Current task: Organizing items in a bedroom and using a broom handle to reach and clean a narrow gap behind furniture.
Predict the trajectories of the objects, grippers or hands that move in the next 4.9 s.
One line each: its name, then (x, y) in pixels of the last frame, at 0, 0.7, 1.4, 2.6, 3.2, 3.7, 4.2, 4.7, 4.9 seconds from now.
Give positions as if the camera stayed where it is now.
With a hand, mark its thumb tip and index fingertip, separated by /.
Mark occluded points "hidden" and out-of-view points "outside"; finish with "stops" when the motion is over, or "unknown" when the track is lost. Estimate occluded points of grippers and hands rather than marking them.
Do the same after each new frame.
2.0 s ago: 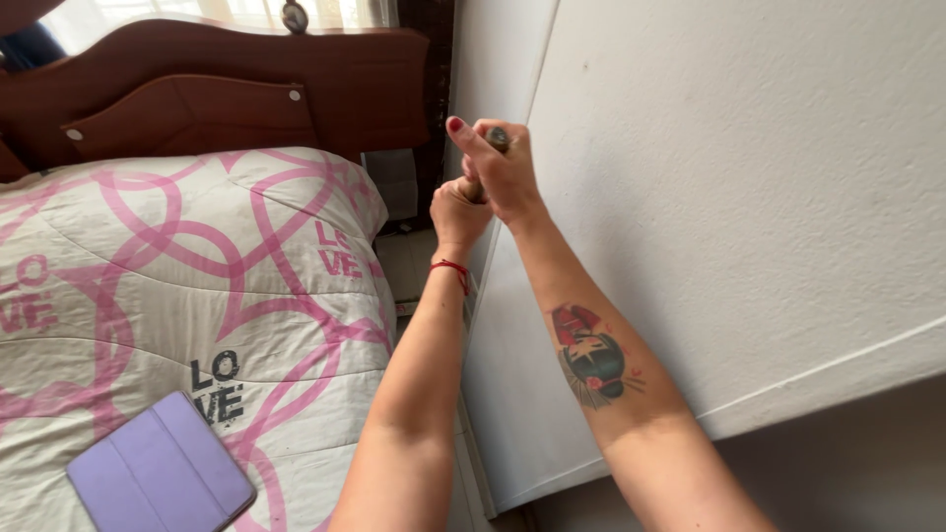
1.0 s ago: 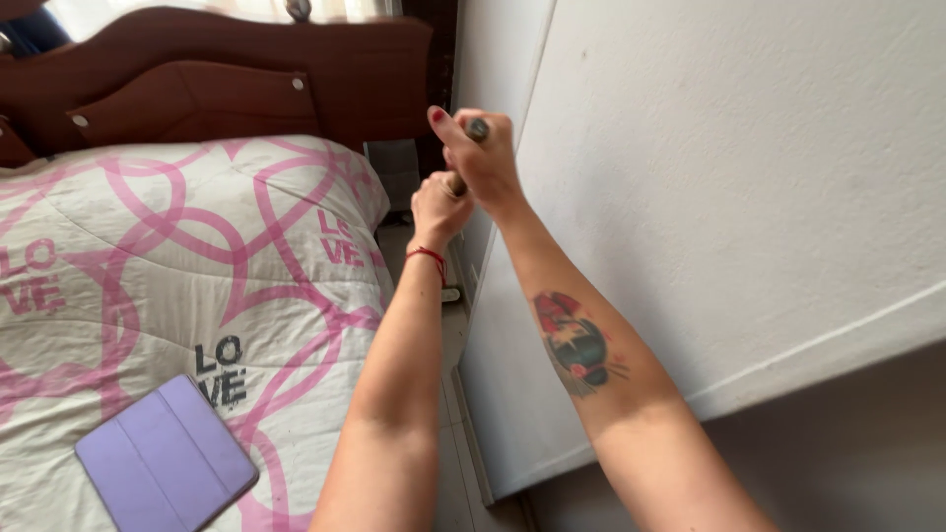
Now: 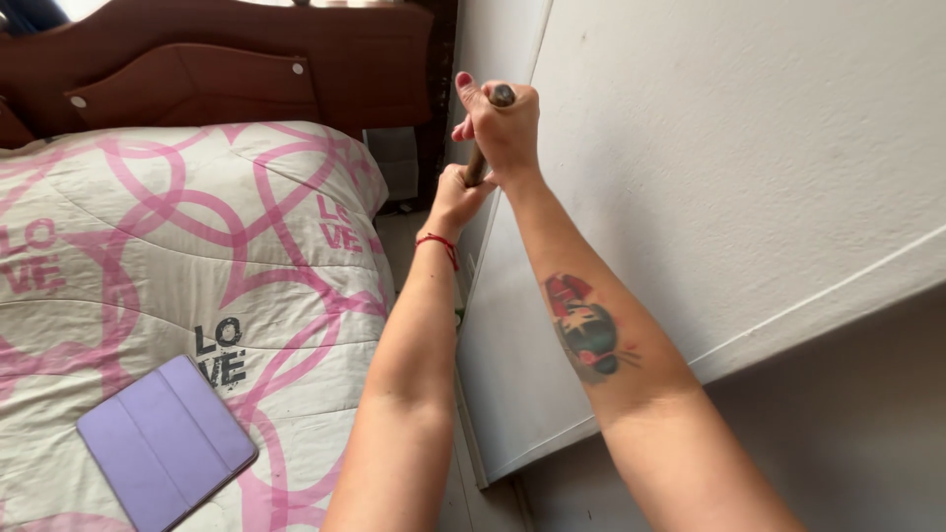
wooden-handled broom with green bristles: (473, 174) (480, 165) (468, 179) (453, 241) (479, 190) (467, 245) (506, 395) (637, 507) (625, 511)
left hand: (498, 172)/(480, 192) (501, 175)/(485, 188) (487, 179)/(472, 192) (459, 223)/(454, 228) (503, 194)/(486, 211) (486, 233)/(478, 240) (525, 356)/(511, 349) (628, 456)/(606, 448) (609, 437)/(591, 437)
right hand: (459, 72)/(475, 124) (486, 40)/(488, 97) (464, 86)/(478, 128) (456, 216)/(457, 229) (453, 107)/(477, 159) (460, 196)/(471, 227) (502, 377)/(511, 410) (700, 513)/outside outside

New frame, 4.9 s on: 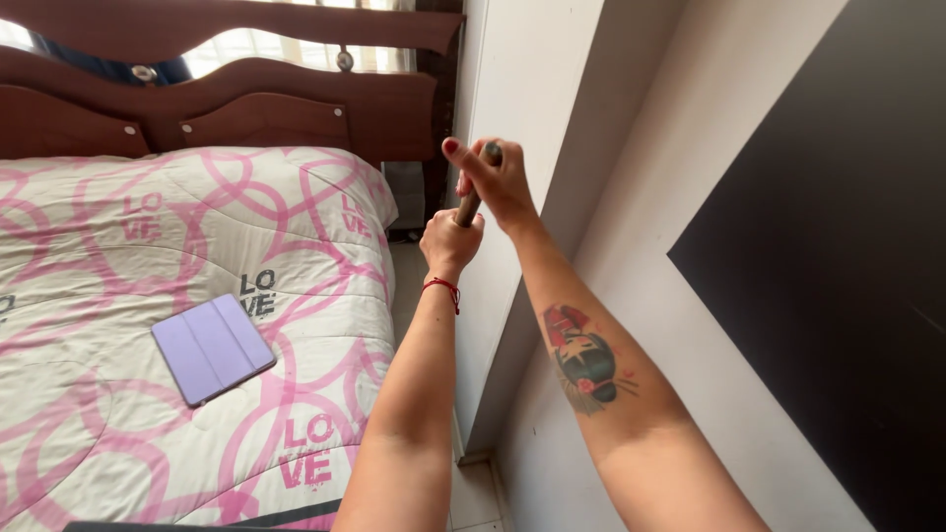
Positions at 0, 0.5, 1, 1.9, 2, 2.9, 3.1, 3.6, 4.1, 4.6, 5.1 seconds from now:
wooden-handled broom with green bristles: (466, 213) (450, 315) (504, 375) (476, 462) (482, 471) outside outside outside outside outside outside
left hand: (477, 217)/(474, 228) (459, 304)/(457, 298) (519, 368)/(496, 367) (486, 430)/(477, 418) (492, 440)/(479, 429) outside/(469, 524) outside/(457, 517) outside outside outside outside
right hand: (449, 144)/(472, 174) (453, 296)/(454, 310) (505, 334)/(509, 362) (481, 462)/(482, 486) (486, 467)/(490, 490) (429, 530)/outside (405, 515)/outside outside outside outside outside

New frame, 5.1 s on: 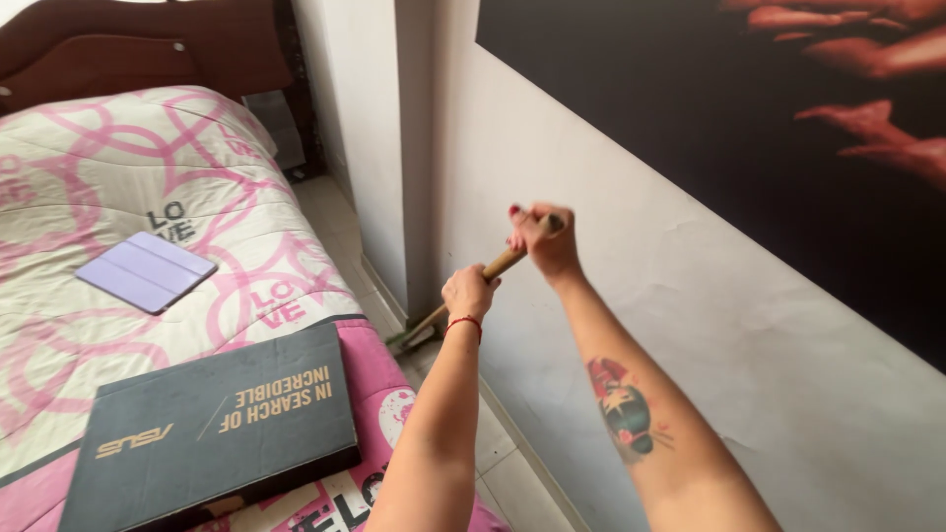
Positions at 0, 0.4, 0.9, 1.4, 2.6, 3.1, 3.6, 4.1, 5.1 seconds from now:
wooden-handled broom with green bristles: (494, 269) (567, 325) (675, 376) (603, 381) (639, 435) outside outside outside outside
left hand: (502, 280)/(489, 279) (571, 334)/(547, 333) (659, 378)/(633, 374) (579, 383)/(572, 374) (628, 430)/(603, 420) outside/(681, 518) outside outside outside
right hand: (517, 203)/(530, 229) (611, 251)/(624, 283) (757, 281)/(782, 320) (673, 342)/(691, 379) (702, 392)/(745, 449) outside outside unknown

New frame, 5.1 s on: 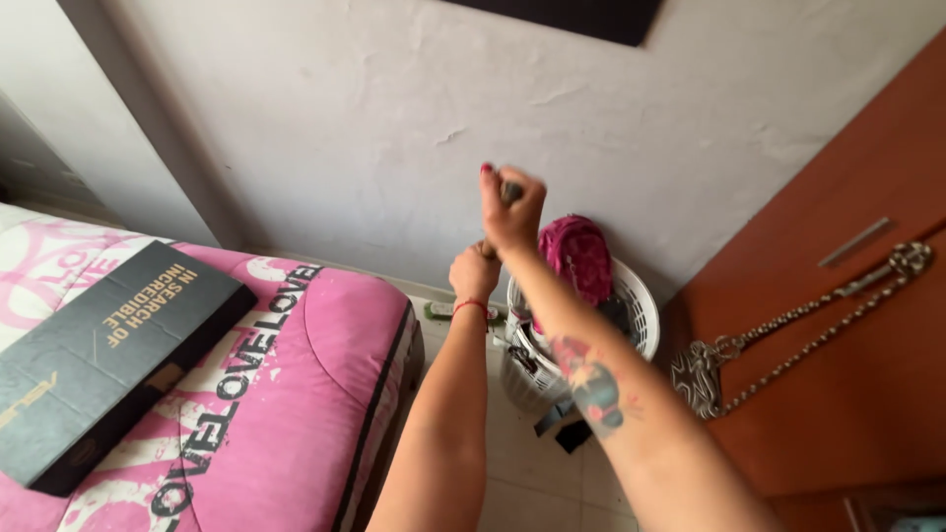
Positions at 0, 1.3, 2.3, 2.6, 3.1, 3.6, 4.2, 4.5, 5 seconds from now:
wooden-handled broom with green bristles: (489, 247) (538, 394) outside outside outside outside outside outside outside
left hand: (501, 248)/(493, 249) (548, 364)/(542, 333) outside outside outside outside outside outside outside
right hand: (490, 167)/(507, 202) (548, 400)/(547, 413) outside outside outside outside unknown

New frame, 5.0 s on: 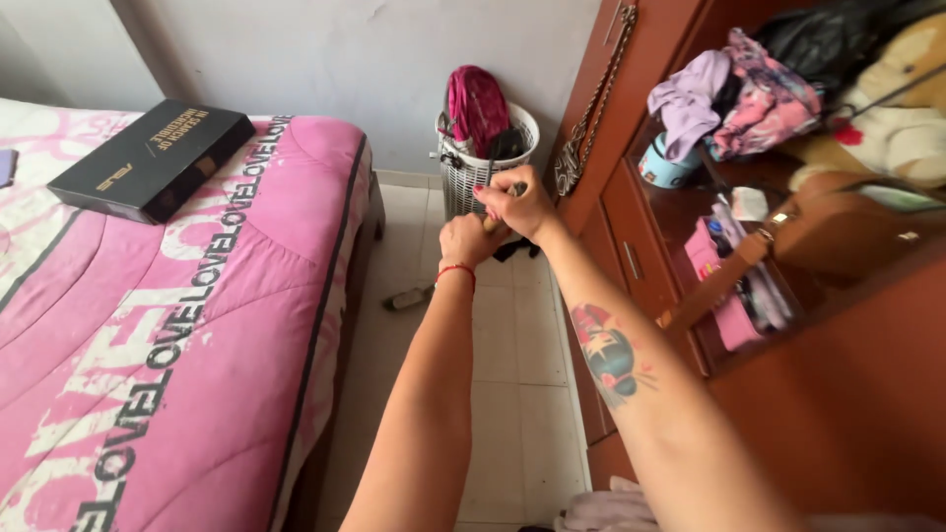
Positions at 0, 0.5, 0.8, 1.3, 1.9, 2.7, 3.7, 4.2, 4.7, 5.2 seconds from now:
wooden-handled broom with green bristles: (488, 226) (570, 249) (525, 296) (610, 239) (512, 292) (518, 295) (533, 307) (479, 335) (618, 315) (581, 331)
left hand: (512, 229)/(486, 235) (584, 251)/(552, 244) (566, 284)/(558, 284) (622, 253)/(599, 243) (547, 283)/(539, 273) (547, 283)/(540, 279) (595, 267)/(569, 269) (522, 326)/(511, 310) (659, 290)/(638, 277) (606, 309)/(592, 308)
right hand: (479, 190)/(493, 211) (577, 195)/(597, 227) (566, 277)/(569, 296) (621, 178)/(632, 209) (527, 276)/(544, 292) (523, 278)/(531, 293) (613, 252)/(621, 266) (533, 300)/(550, 319) (696, 253)/(735, 282) (622, 317)/(627, 340)

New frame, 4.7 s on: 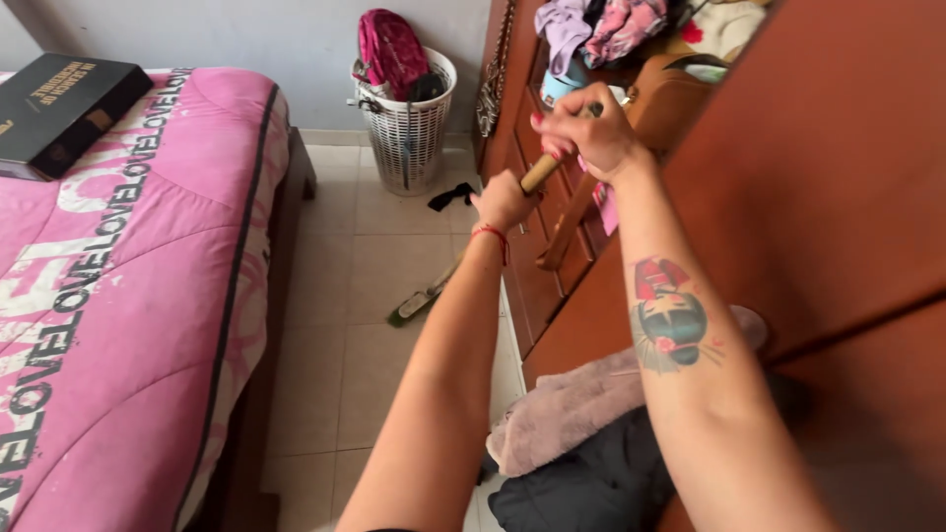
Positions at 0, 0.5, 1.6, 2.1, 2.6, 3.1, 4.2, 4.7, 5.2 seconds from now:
wooden-handled broom with green bristles: (503, 210) (485, 238) (515, 231) (569, 169) (445, 249) (559, 237) (619, 201) (611, 219) (589, 273)
left hand: (546, 195)/(531, 188) (512, 225)/(503, 228) (560, 243)/(552, 222) (592, 178)/(575, 176) (498, 258)/(490, 240) (613, 203)/(610, 176) (612, 253)/(597, 207) (607, 240)/(594, 188) (501, 242)/(478, 181)
right hand: (534, 127)/(566, 148) (502, 207)/(510, 229) (553, 209)/(557, 225) (577, 99)/(583, 129) (491, 221)/(501, 239) (629, 126)/(650, 142) (645, 157)/(649, 155) (604, 177)/(623, 154) (488, 202)/(503, 175)

